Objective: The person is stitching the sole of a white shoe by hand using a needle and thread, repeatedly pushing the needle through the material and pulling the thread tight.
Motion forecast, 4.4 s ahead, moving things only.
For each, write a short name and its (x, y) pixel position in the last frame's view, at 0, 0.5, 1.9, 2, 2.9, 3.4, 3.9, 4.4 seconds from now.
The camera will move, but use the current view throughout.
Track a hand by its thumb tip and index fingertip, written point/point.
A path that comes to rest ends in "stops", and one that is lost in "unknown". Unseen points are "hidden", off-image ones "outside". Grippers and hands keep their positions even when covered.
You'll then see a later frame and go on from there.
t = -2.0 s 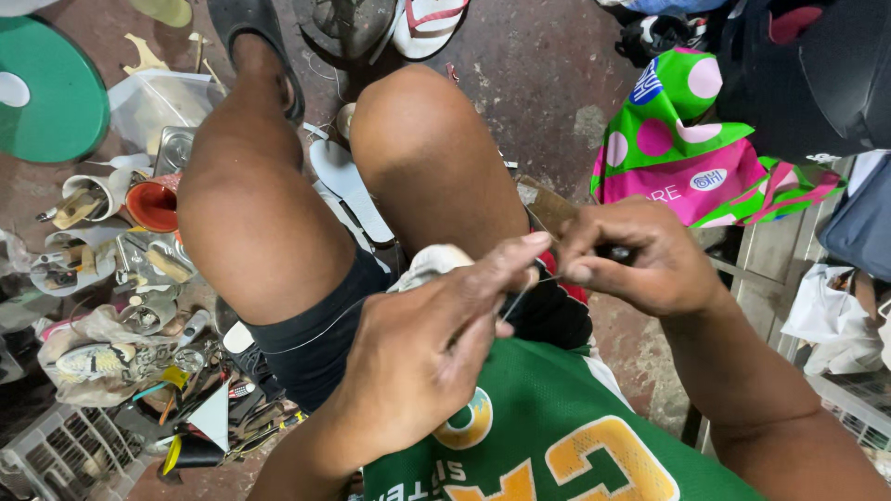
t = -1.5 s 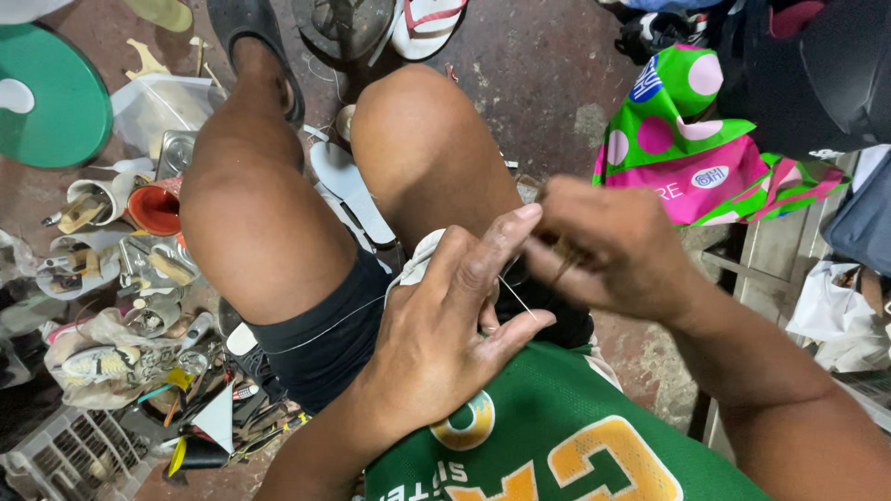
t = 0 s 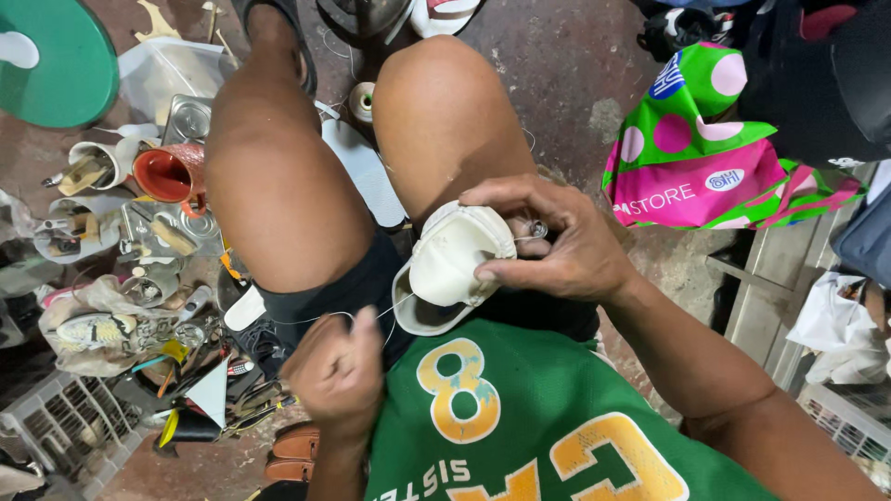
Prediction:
white loafer shoe: (452, 267) (445, 265) (458, 271) (461, 271) (463, 268) (407, 283) (403, 279) (425, 280)
stitching awl with hooked needle: (536, 230) (534, 213) hidden hidden (534, 213) (451, 283) (444, 291) (464, 288)
white stitching thread: (387, 309) (397, 291) (517, 243) (521, 238) (326, 256) (513, 201) (515, 203) (528, 201)
left hand: (362, 319)/(346, 371) (366, 329)/(349, 310) (439, 301)/(453, 278) (448, 295)/(462, 280) (505, 311)/(414, 225) (415, 303)/(391, 217) (413, 309)/(392, 227) (440, 303)/(429, 227)
right hand: (484, 274)/(470, 205) (490, 259)/(478, 187) (562, 226)/(562, 242) (583, 207)/(567, 224) (557, 174)/(529, 215) (474, 291)/(448, 264) (459, 294)/(426, 267) (495, 297)/(453, 269)

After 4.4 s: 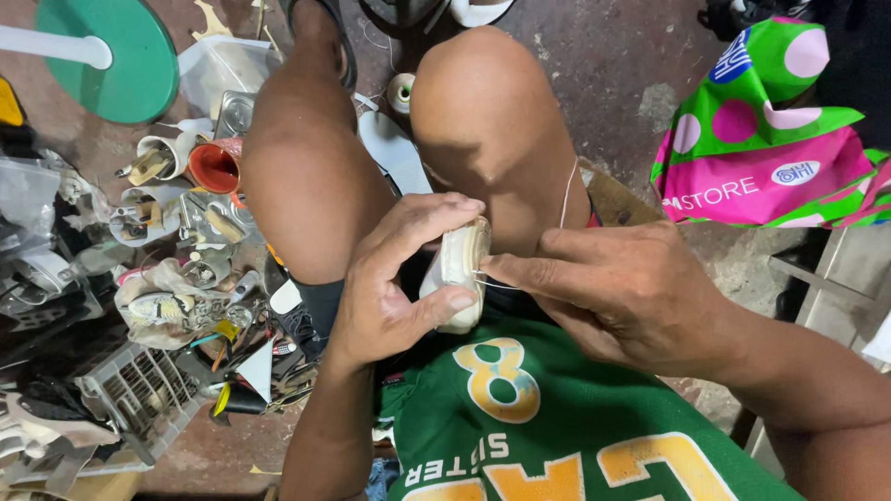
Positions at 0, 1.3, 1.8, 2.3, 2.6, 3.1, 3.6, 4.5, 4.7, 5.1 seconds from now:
white loafer shoe: (458, 274) (498, 265) (506, 264) (503, 263) (509, 271) (506, 266) (506, 264) (509, 266) (506, 270) (504, 259)
stitching awl with hooked needle: (498, 284) (573, 263) (583, 259) (592, 256) (631, 271) (642, 256) (603, 247) (602, 242) (615, 237) (636, 228)
white stitching thread: (568, 195) (359, 272) (359, 272) (359, 272) (359, 272) (446, 319) (373, 320) stops
left hand: (473, 298)/(464, 220) (524, 297)/(529, 251) (559, 287)/(560, 259) (521, 299)/(526, 275) (456, 297)/(437, 253) (389, 327)/(408, 337) (509, 288)/(524, 280) (513, 293)/(532, 275) (506, 291)/(521, 282) (500, 290)/(510, 273)
right hand: (530, 294)/(487, 264) (614, 301)/(579, 266) (633, 317)/(602, 276) (615, 300)/(599, 274) (617, 283)/(604, 265) (634, 274)/(611, 261) (642, 275)/(613, 252) (629, 283)/(619, 261) (612, 275)/(623, 254) (593, 257)/(676, 236)

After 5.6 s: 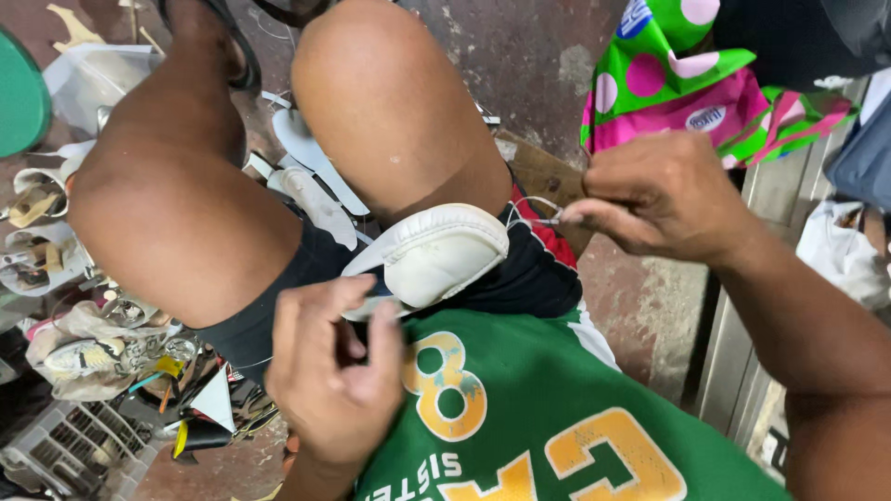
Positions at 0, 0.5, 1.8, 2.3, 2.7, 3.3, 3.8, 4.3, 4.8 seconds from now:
white loafer shoe: (429, 257) (407, 260) (408, 272) (412, 263) (448, 272) (434, 257) (426, 268) stops
stitching awl with hooked needle: (562, 218) (559, 276) hidden hidden (598, 250) (540, 202) (528, 214) (526, 212) (563, 259)
white stitching thread: (526, 212) (539, 224) (619, 171) (545, 276) (546, 251) (545, 208) (356, 348) (399, 295) (517, 253)
left hand: (398, 306)/(376, 287) (539, 247)/(531, 226) (580, 314)/(585, 170) (588, 300)/(580, 157) (396, 292)/(371, 235) (353, 323)/(328, 324) (273, 376)/(279, 420) (394, 321)/(382, 303) (405, 278)/(423, 280)
right hand: (568, 219)/(627, 209) (551, 310)/(559, 279) (749, 35)/(733, 19) (578, 263)/(557, 225) (575, 292)/(550, 216) (501, 237)/(490, 180) (486, 241)/(470, 190) (486, 246)/(469, 189) (535, 306)/(498, 178)

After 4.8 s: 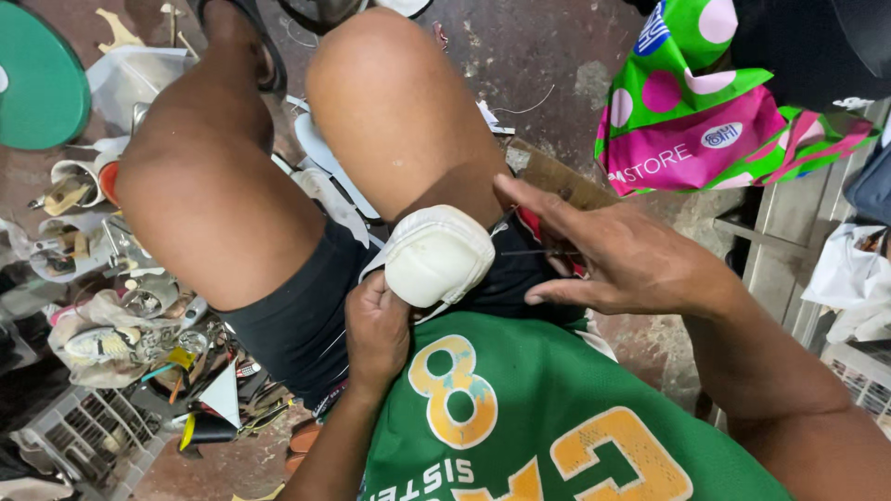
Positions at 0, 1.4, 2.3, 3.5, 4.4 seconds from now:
white loafer shoe: (433, 260) (444, 269) (406, 288) (364, 286) (399, 240)
stitching awl with hooked needle: (568, 257) hidden (478, 224) (399, 309) (497, 262)
white stitching thread: (522, 252) hidden (493, 182) (500, 220) (550, 209)
left hand: (411, 275)/(429, 278) (434, 292)/(429, 310) (388, 340)/(349, 251) (377, 334)/(365, 228) (476, 273)/(457, 224)
right hand: (539, 304)/(504, 176) (533, 190)/(536, 212) (495, 212)/(481, 262) (430, 322)/(388, 298) (527, 286)/(505, 258)

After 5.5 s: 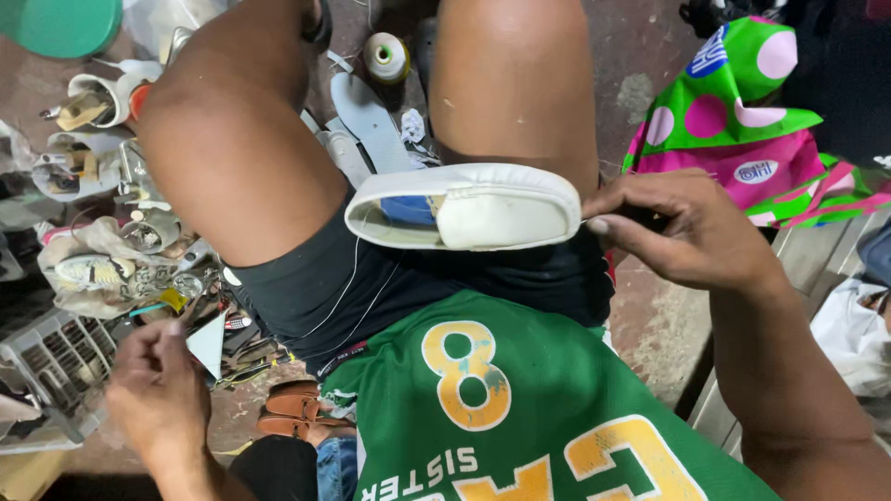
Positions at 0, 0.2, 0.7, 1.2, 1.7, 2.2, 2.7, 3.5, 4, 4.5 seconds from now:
stitching awl with hooked needle: (620, 213) (628, 205) (628, 201) (621, 216) (625, 210) (597, 215) (580, 223) (608, 217) (668, 221) (632, 266)
white stitching thread: (348, 289) (350, 288) (323, 296) (407, 282) (420, 265) (586, 201) (577, 195) (587, 217) (598, 221) (612, 272)
left hand: (170, 321)/(172, 319) (295, 307)/(245, 295) (206, 336)/(210, 330) (391, 295)/(369, 281) (386, 260)/(401, 261) (459, 244)/(496, 215) (467, 249)/(506, 218) (465, 245)/(472, 242) (427, 251)/(421, 234) (595, 277)/(623, 246)
right hand: (600, 227)/(583, 219) (605, 221)/(591, 213) (615, 216)/(601, 208) (617, 233)/(598, 224) (623, 225)/(606, 209) (639, 234)/(608, 211) (593, 244)/(591, 221) (575, 233)/(648, 222) (629, 234)/(690, 240) (603, 313)/(638, 271)

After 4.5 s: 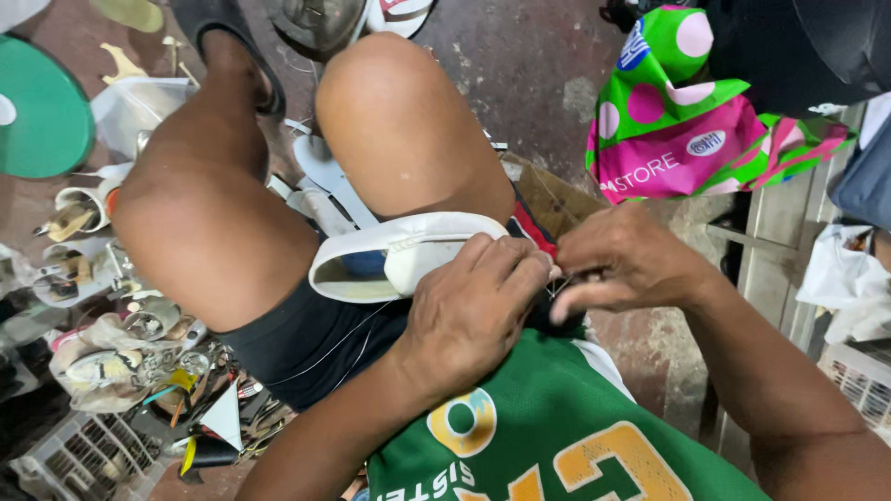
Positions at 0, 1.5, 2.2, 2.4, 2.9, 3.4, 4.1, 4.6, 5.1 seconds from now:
white loafer shoe: (404, 256) (399, 268) (408, 262) (408, 262) (384, 267) (371, 281) (393, 264) (386, 273) (414, 258)
stitching awl with hooked needle: (578, 274) hidden (578, 255) (597, 256) (536, 218) (531, 208) (529, 216) (534, 219) (572, 260)
white stitching thread: (554, 285) (645, 145) (558, 251) (556, 255) (334, 314) (274, 349) (335, 315) (291, 336) (502, 227)
left hand: (534, 294)/(549, 262) (582, 294)/(577, 172) (532, 287)/(530, 218) (408, 320)/(374, 286) (270, 362)/(276, 395) (357, 329)/(357, 306) (284, 333)/(292, 370) (419, 292)/(405, 304) (398, 279)/(398, 302)
right hand: (559, 324)/(586, 278) (769, 82)/(764, 66) (599, 238)/(562, 204) (581, 286)/(564, 215) (487, 249)/(488, 185) (489, 243)/(482, 182) (487, 249)/(481, 192) (490, 251)/(485, 188) (534, 296)/(523, 175)

